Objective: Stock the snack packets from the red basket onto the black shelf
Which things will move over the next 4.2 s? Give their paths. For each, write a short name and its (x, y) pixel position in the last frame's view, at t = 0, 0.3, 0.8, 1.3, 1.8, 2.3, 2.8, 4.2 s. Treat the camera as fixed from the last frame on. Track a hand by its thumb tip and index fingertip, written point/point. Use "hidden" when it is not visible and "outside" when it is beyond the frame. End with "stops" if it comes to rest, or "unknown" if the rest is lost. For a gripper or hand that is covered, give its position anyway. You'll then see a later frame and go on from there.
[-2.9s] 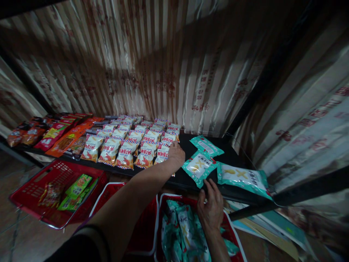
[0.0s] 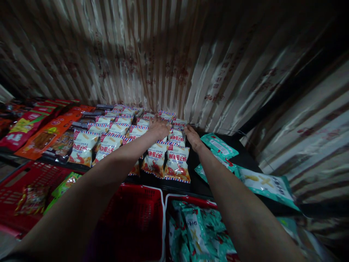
teal snack packet: (215, 167) (215, 167) (215, 167) (215, 171) (209, 188) (215, 187) hidden (228, 183)
left hand: (171, 124)/(167, 122) (178, 139)/(176, 134) (182, 170)/(188, 160) (213, 206)/(216, 189) (202, 254)/(210, 238) (183, 244)/(188, 231) (202, 219)/(206, 211) (226, 242)/(226, 232)
right hand: (185, 127)/(184, 125) (190, 136)/(190, 131) (192, 160)/(190, 150) (219, 189)/(219, 177) (223, 215)/(223, 197) (234, 226)/(234, 202) unknown

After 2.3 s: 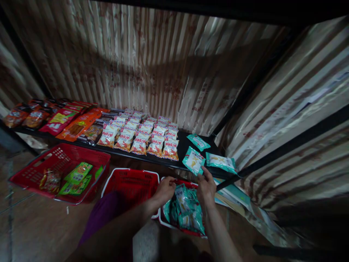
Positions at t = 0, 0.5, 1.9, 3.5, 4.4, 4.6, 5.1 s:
teal snack packet: (194, 161) hidden (201, 158) (194, 163) (197, 156) (197, 155) (194, 156)
left hand: (175, 184)/(177, 181) (185, 177)/(188, 175) (195, 178)/(196, 176) (185, 152)/(185, 157) (198, 154)/(196, 154) (197, 153)/(196, 153) (193, 159)/(194, 156)

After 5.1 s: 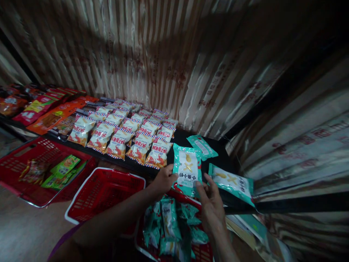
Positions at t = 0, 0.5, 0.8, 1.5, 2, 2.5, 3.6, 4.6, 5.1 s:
teal snack packet: (188, 169) (194, 171) (207, 190) (193, 177) (197, 190) (189, 194) (190, 168) (202, 171) (197, 174)
left hand: (182, 176)/(185, 170) (188, 179)/(185, 172) (177, 166)/(176, 161) (187, 177)/(183, 173) (187, 178)/(187, 178) (182, 173)/(178, 179) (190, 185)/(187, 170) (192, 191)/(195, 177) (188, 180)/(185, 172)
right hand: (197, 181)/(204, 174) (204, 183)/(208, 177) (225, 188)/(226, 185) (211, 183)/(210, 179) (211, 182)/(210, 179) (203, 184)/(200, 179) (197, 186)/(196, 177) (201, 185)/(201, 173) (201, 183)/(199, 177)

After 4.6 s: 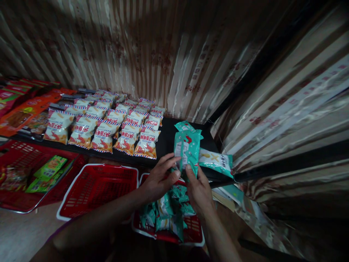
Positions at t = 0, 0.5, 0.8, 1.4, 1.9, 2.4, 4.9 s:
teal snack packet: (187, 153) (182, 156) (179, 156) (164, 158) (162, 157) (167, 155) (175, 118)
left hand: (177, 172)/(181, 159) (174, 162)/(172, 156) (170, 156)/(170, 153) (155, 143)/(153, 150) (152, 142)/(151, 148) (154, 143)/(153, 146) (177, 127)/(172, 126)
right hand: (186, 165)/(186, 155) (186, 163)/(185, 158) (184, 165)/(183, 159) (171, 171)/(170, 167) (166, 177)/(169, 172) (178, 167)/(177, 168) (181, 124)/(179, 125)

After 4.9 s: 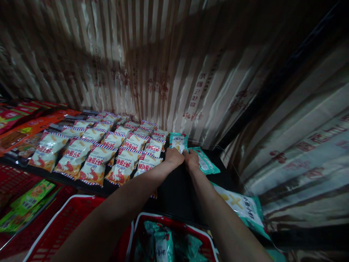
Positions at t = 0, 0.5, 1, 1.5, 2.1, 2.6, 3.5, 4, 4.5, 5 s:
left hand: (181, 154)/(175, 152) (181, 152)/(178, 153) (167, 209)/(178, 197) (157, 187)/(158, 169) (151, 185)/(158, 169) (148, 182)/(156, 165) (150, 182)/(155, 165) (147, 179)/(153, 162) stops
right hand: (185, 150)/(183, 151) (180, 150)/(183, 147) (175, 150)/(177, 142) (160, 142)/(160, 137) (155, 142)/(157, 137) (156, 140)/(158, 136) (156, 140)/(159, 135) (155, 140)/(161, 135) (155, 138)/(162, 134) (154, 138)/(159, 134)

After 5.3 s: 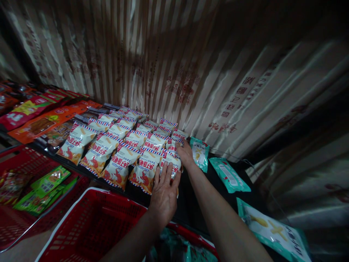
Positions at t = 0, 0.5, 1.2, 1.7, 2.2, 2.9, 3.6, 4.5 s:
left hand: (174, 188)/(181, 171) (175, 187)/(180, 170) (174, 187)/(179, 169) (173, 188)/(177, 168) (177, 189)/(181, 171) (182, 195)/(190, 183) (182, 195)/(190, 184) (186, 197)/(193, 187)
right hand: (177, 142)/(181, 138) (176, 141)/(181, 137) (175, 142)/(178, 138) (176, 142)/(178, 138) (183, 151)/(183, 145) (200, 158)/(202, 152) (198, 159)/(199, 151) (218, 176)/(225, 169)

